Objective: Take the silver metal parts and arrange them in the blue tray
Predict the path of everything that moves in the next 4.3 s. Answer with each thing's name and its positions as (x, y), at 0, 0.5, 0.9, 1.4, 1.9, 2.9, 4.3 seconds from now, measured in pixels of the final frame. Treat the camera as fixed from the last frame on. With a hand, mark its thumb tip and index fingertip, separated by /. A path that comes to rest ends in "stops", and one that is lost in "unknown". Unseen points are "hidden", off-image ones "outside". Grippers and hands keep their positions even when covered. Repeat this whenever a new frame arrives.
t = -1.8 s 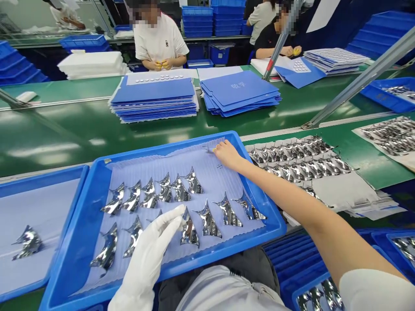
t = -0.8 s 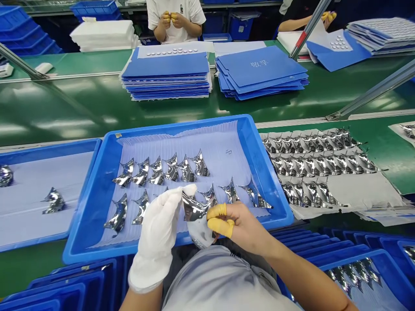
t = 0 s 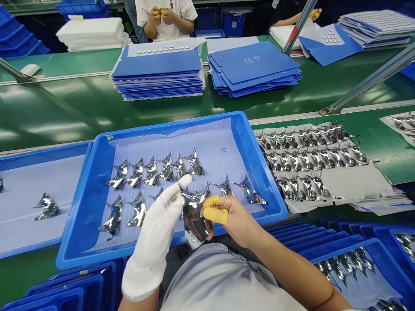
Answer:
curved silver metal part: (196, 212) (196, 214) (198, 215) (196, 219) (192, 215) (190, 217) (189, 202)
left hand: (183, 198)/(182, 178) (179, 194)/(184, 182) (190, 195)/(187, 183) (193, 188)/(192, 183) (188, 191)/(195, 178) unknown
right hand: (200, 212)/(207, 218) (201, 212)/(208, 220) (203, 208)/(205, 215) (202, 204)/(205, 213) (197, 216)/(204, 219) (196, 221)/(200, 225) (203, 218)/(194, 219)

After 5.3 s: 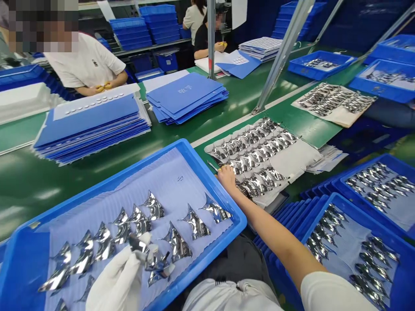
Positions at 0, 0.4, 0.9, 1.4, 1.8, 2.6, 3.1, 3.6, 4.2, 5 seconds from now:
curved silver metal part: (143, 251) (147, 258) (137, 284) (132, 301) (134, 306) (135, 301) (132, 302) (140, 290) (134, 301) (133, 305)
small thin hand tool: (213, 167) (212, 165) (168, 226) (129, 289) (131, 293) (136, 286) (131, 289) (139, 275) (135, 284) (130, 289)
left hand: (143, 252)/(140, 247) (139, 257)/(144, 248) (123, 279)/(129, 266) (117, 290)/(125, 274) (122, 292)/(130, 277) (122, 292)/(126, 275) (122, 287)/(132, 270) (131, 281)/(136, 263) (127, 283)/(138, 264) (126, 287)/(134, 268)
right hand: (215, 175)/(218, 172) (214, 166)/(215, 165) (180, 231)/(170, 224) (146, 300)/(125, 297) (145, 297)/(123, 303) (146, 291)/(129, 294) (142, 297)/(124, 299) (146, 285)/(131, 284) (146, 295)/(126, 290) (144, 298)/(119, 302)

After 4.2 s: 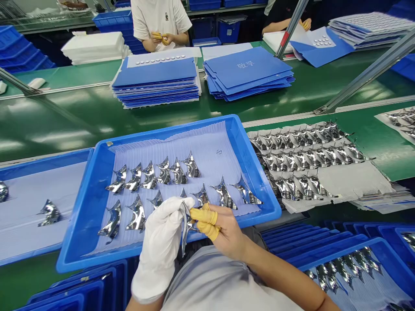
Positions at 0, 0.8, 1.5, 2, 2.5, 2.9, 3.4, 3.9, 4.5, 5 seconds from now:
curved silver metal part: (185, 225) (185, 227) (184, 223) (189, 212) (187, 199) (193, 193) (196, 198) (191, 213) (184, 220) (181, 225)
small thin hand tool: (191, 213) (190, 214) (190, 212) (197, 194) (253, 143) hidden hidden hidden hidden hidden
left hand: (182, 210)/(188, 201) (181, 212)/(186, 203) (181, 211)/(184, 201) (180, 205)/(181, 195) (178, 193)/(176, 190) (184, 190)/(184, 189) (187, 192)/(187, 189) (183, 189)/(185, 190) (179, 189)/(181, 179) unknown
right hand: (200, 224)/(182, 214) (200, 225)/(183, 219) (198, 223)/(182, 218) (212, 200)/(198, 194) (256, 150)/(255, 149) (244, 148)/(246, 146) (216, 198)/(207, 196) (200, 204)/(203, 212) (193, 208)/(197, 213) (185, 225)/(193, 226)

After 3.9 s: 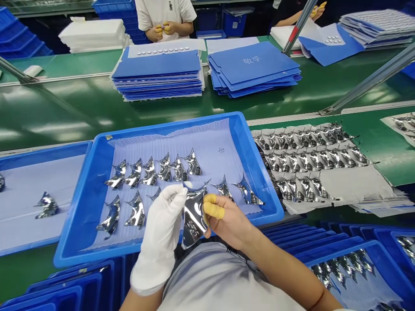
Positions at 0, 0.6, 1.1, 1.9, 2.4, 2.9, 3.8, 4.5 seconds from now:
curved silver metal part: (194, 215) (187, 221) (184, 227) (195, 169) (206, 154) stops
curved silver metal part: (110, 217) (110, 217) (110, 217) (110, 217) (110, 217) (113, 198) (178, 211) (183, 220)
left hand: (186, 189)/(187, 189) (181, 189)/(184, 177) unknown
right hand: (203, 205)/(205, 213) (196, 209)/(199, 214) (188, 227)/(196, 227) (205, 179)/(203, 181) (204, 154)/(208, 152) (201, 197)/(194, 198) (183, 221)/(186, 236) (184, 222)/(192, 230)

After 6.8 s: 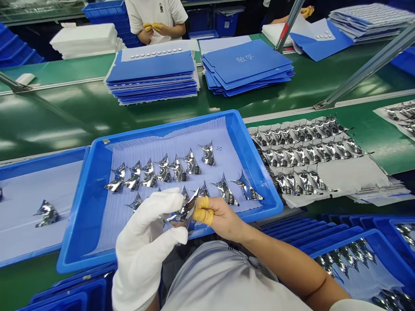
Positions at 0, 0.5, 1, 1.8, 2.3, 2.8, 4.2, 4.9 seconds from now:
curved silver metal part: (184, 212) (177, 212) (181, 203) (177, 190) (187, 191) (186, 205) (183, 223) (182, 222)
left hand: (181, 226)/(171, 203) (169, 210)/(163, 190) (176, 205)/(175, 188) (182, 194)/(176, 187) (185, 190)/(182, 184) (178, 200)/(182, 193) (172, 211)/(180, 205) (173, 211)/(179, 204)
right hand: (191, 213)/(195, 223) (192, 220)/(184, 224) (192, 214)/(182, 214) (240, 149)/(243, 145) (236, 149)/(237, 144) unknown

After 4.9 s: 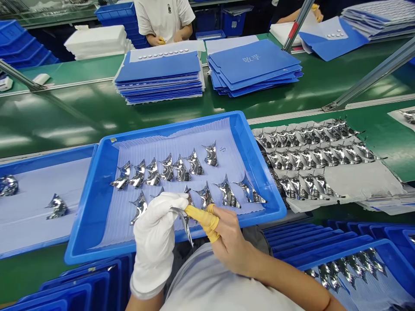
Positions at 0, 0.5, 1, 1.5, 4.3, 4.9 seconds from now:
curved silver metal part: (184, 222) (183, 225) (182, 227) (181, 226) (191, 195) (215, 176)
small thin hand tool: (185, 209) (184, 213) (183, 215) (182, 214) (256, 135) hidden
left hand: (175, 210)/(181, 204) (174, 210)/(181, 208) (173, 212)/(180, 210) (173, 213)/(182, 210) (184, 185)/(182, 188) (169, 188)/(172, 186)
right hand: (206, 220)/(191, 225) (202, 224)/(188, 232) (202, 224)/(195, 240) (200, 223)/(188, 229) (260, 138)/(259, 135) (222, 175)/(222, 180)

